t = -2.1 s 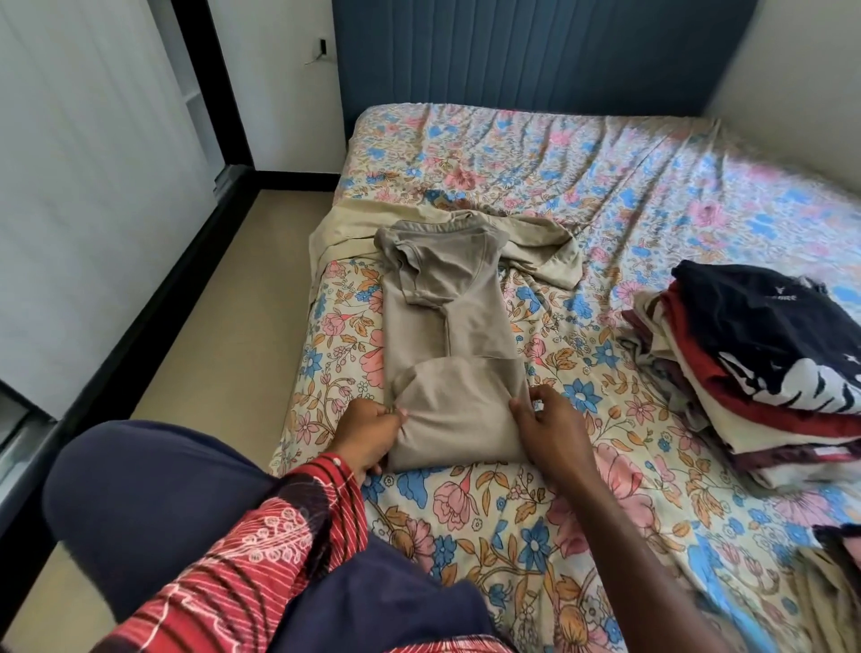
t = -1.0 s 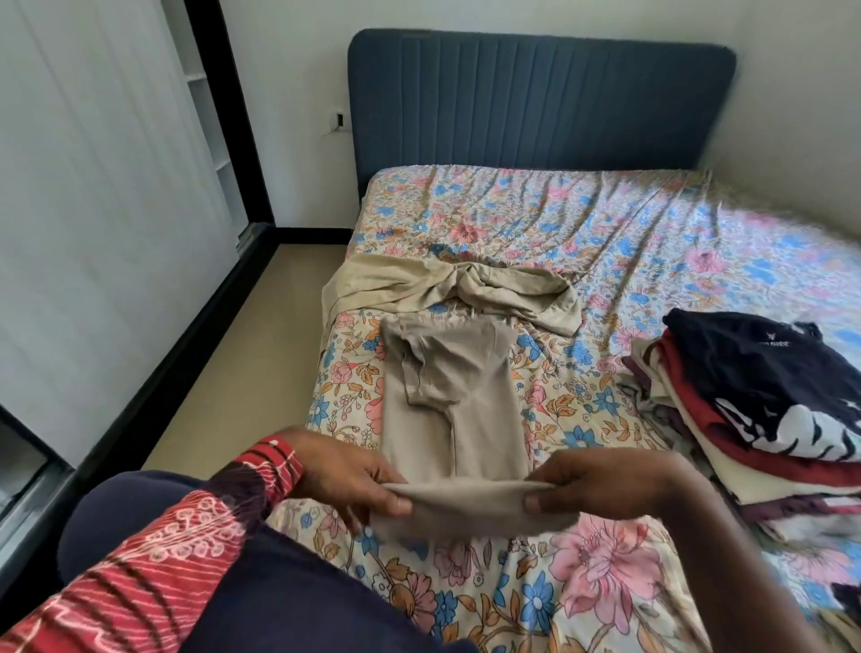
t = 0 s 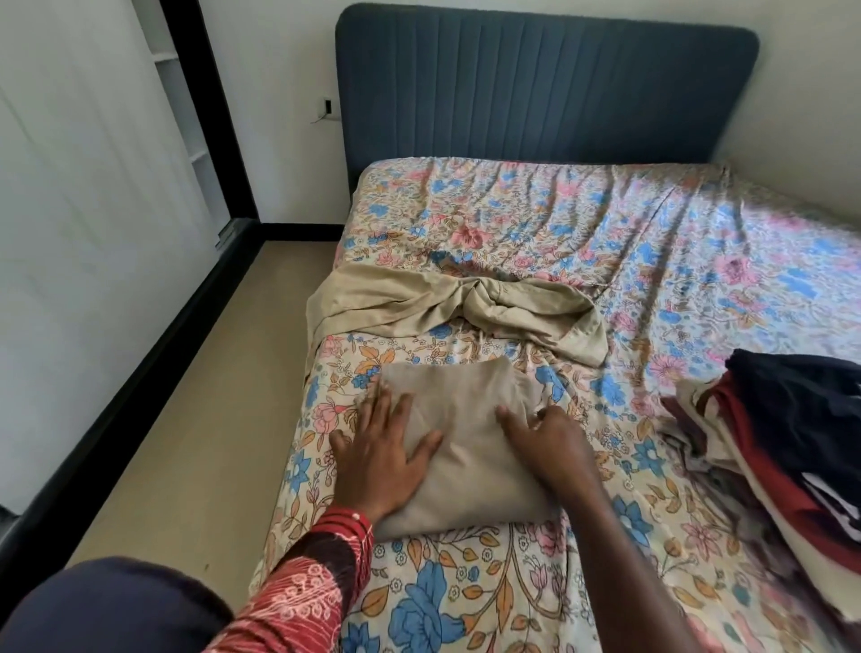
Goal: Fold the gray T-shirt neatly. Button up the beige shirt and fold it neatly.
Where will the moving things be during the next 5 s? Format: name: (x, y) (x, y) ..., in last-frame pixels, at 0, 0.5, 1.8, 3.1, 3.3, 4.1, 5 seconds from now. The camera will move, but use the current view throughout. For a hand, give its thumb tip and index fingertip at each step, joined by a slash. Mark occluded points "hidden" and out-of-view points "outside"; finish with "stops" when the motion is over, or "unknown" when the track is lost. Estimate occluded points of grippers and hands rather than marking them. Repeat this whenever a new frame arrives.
gray T-shirt: (464, 444) (462, 426) (363, 512) outside outside (833, 378) (833, 378)
beige button-up shirt: (455, 302) (455, 302) (455, 302) (455, 302) (455, 302) (455, 305) (436, 246)
left hand: (439, 429)/(410, 389) (429, 425)/(412, 384) (339, 458)/(305, 463) (842, 428)/(824, 389) (800, 388)/(768, 370) (464, 333)/(463, 340) (425, 205)/(394, 182)
right hand: (496, 409)/(528, 427) (504, 372)/(506, 369) (397, 424)/(421, 428) outside outside (544, 343)/(566, 322) (462, 135)/(488, 170)

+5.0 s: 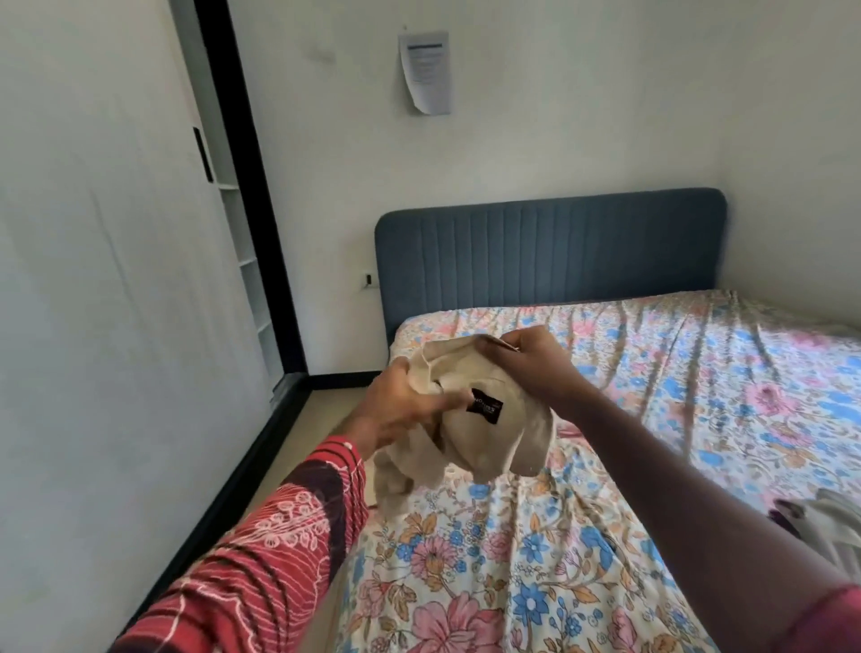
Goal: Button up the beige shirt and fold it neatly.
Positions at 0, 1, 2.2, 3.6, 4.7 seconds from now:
beige button-up shirt: (464, 417) (362, 349) (463, 300) (509, 564) (497, 582)
left hand: (452, 400)/(426, 378) (209, 174)/(212, 165) (244, 70)/(247, 70) (511, 638)/(478, 608) (496, 649)/(497, 635)
right hand: (475, 344)/(499, 368) (510, 209)/(506, 226) (635, 32)/(638, 54) (519, 641)/(552, 619) outside/(537, 629)

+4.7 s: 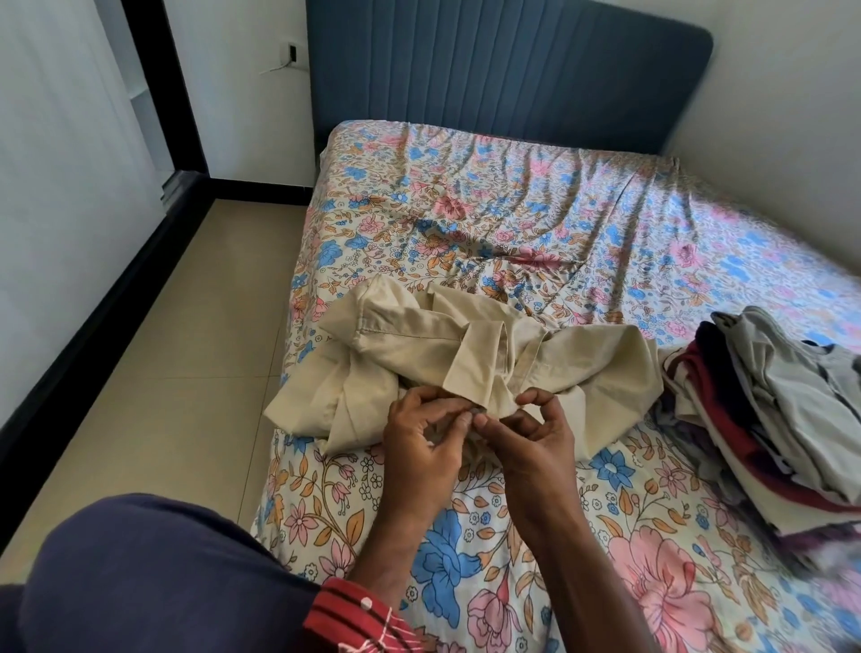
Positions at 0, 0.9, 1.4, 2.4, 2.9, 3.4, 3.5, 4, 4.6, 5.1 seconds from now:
left hand: (471, 410)/(475, 400) (450, 409)/(451, 406) (482, 420)/(485, 419) (484, 416)/(485, 397) (476, 409)/(482, 403) (471, 407)/(477, 403) (470, 407)/(475, 403) (467, 409)/(481, 414) (492, 422)/(487, 423) (471, 414)/(480, 399)
right hand: (478, 419)/(512, 395) (474, 416)/(511, 404) (491, 420)/(524, 407) (502, 413)/(524, 397) (494, 417)/(488, 394) (489, 410)/(485, 403) (486, 409)/(484, 403) (484, 414)/(476, 418) (489, 411)/(483, 421) (498, 398)/(509, 389)

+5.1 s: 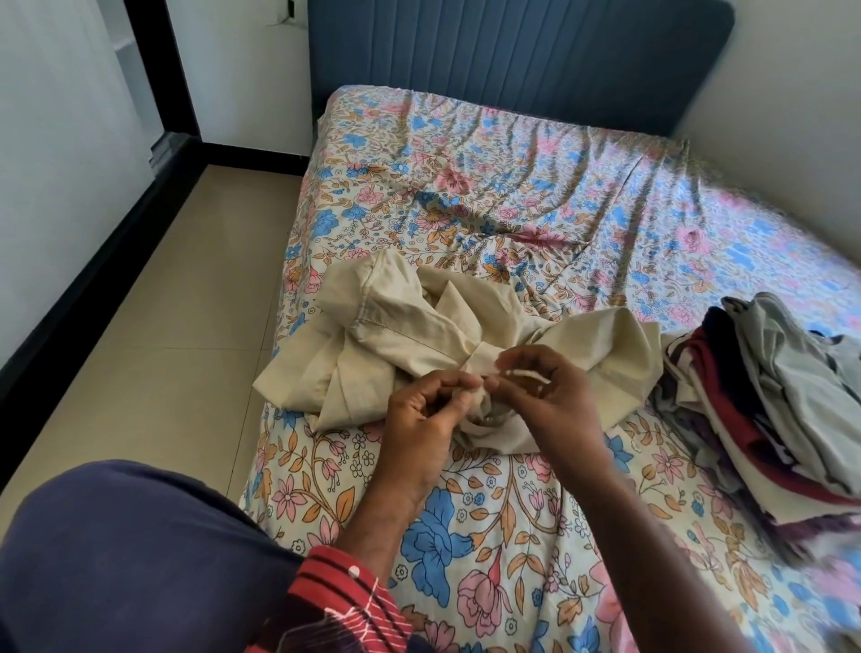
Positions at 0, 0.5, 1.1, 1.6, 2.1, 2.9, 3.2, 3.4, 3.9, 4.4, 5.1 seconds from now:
beige button-up shirt: (455, 345) (456, 340) (461, 348) (479, 350) (463, 316) (460, 331) stops
left hand: (468, 394)/(478, 379) (454, 387)/(466, 352) (438, 350)/(436, 349) (403, 190)/(405, 191) (445, 351)/(450, 343) (447, 371)/(453, 362) (451, 371)/(460, 371) (450, 369)/(459, 370) (450, 365)/(456, 369) (448, 364)/(455, 364) (450, 373)/(460, 386)
right hand: (497, 379)/(509, 369) (482, 394)/(490, 380) (548, 380)/(547, 378) (568, 200)/(576, 225) (462, 358)/(457, 366) (461, 369)/(451, 370) (461, 375)/(454, 379) (460, 374)/(455, 382) (459, 372)/(459, 380) (458, 374)/(456, 375) (456, 387)/(454, 380)

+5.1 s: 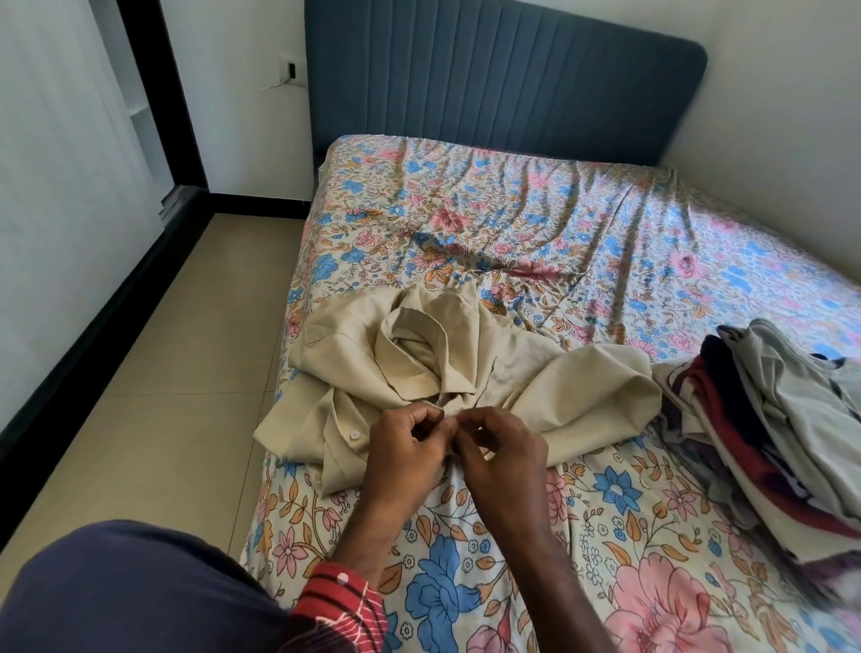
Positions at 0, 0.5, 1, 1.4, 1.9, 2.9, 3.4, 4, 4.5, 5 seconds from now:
left hand: (450, 415)/(460, 427) (441, 408)/(452, 408) (441, 452)/(442, 448) (423, 470)/(433, 457) (420, 412)/(423, 412) (453, 418)/(457, 422) (459, 419)/(464, 429) (449, 431)/(448, 409) (391, 436)/(398, 421) (391, 454)/(396, 445)
right hand: (456, 429)/(453, 421) (455, 431)/(460, 408) (490, 416)/(489, 417) (492, 420)/(506, 439) (499, 448)/(501, 454) (469, 426)/(459, 421) (463, 432)/(463, 427) (462, 441)/(475, 422) (486, 437)/(498, 450) (503, 459)/(507, 465)

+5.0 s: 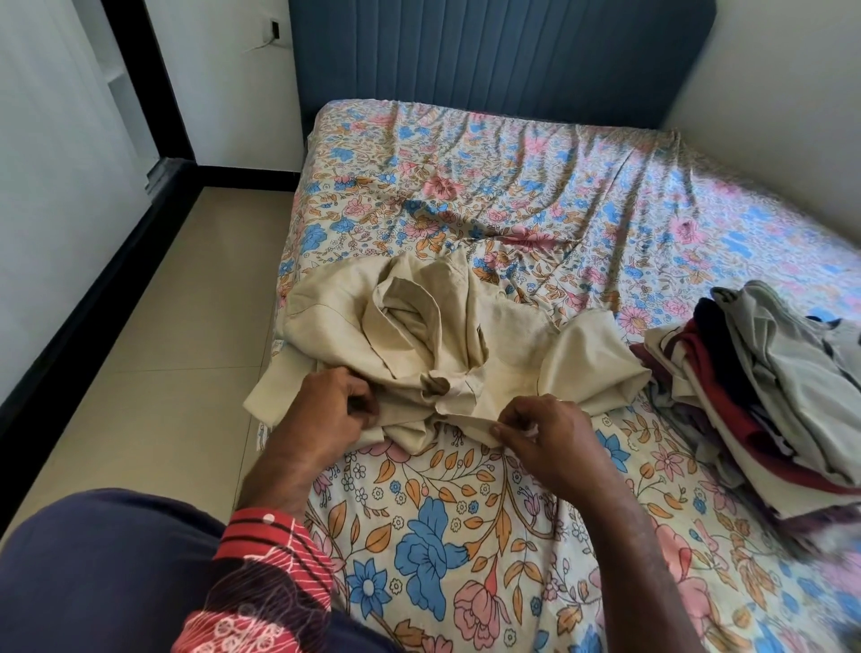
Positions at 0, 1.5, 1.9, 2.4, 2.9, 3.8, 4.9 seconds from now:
beige button-up shirt: (447, 347) (434, 354) stops
left hand: (380, 420)/(384, 411) (441, 414)/(456, 418) (441, 414)/(462, 420) (444, 412)/(450, 418) (440, 404)/(447, 414) (439, 407)/(451, 415) (412, 428)/(419, 412)
right hand: (491, 423)/(496, 429) (451, 429)/(447, 431) (456, 417)/(451, 423) (471, 424)/(465, 428) (459, 414)/(457, 422) (449, 427)/(449, 422) (478, 441)/(473, 430)

